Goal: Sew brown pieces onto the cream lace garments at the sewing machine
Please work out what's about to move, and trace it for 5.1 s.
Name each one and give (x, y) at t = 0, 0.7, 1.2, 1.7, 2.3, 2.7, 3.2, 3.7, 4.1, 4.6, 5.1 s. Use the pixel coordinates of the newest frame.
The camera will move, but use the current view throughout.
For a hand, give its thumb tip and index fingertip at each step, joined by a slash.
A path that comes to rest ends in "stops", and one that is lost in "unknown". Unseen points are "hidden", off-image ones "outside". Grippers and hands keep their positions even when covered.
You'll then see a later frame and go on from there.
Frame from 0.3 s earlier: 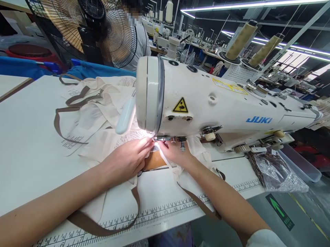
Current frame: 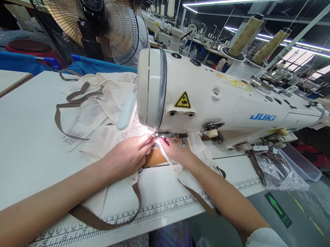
right hand: (161, 140)/(158, 137) (163, 145)/(161, 145) (165, 148)/(159, 146) (164, 147)/(161, 146) (165, 147)/(159, 147) (164, 147)/(160, 146) stops

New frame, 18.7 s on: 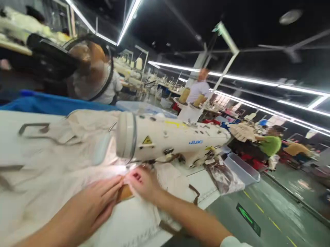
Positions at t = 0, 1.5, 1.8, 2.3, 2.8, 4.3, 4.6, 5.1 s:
right hand: (126, 182)/(126, 185) (133, 180)/(134, 186) (131, 181)/(129, 185) (133, 186)/(127, 185) (131, 193)/(127, 187) (133, 181)/(129, 177) (134, 181)/(129, 179) (134, 181)/(130, 182)

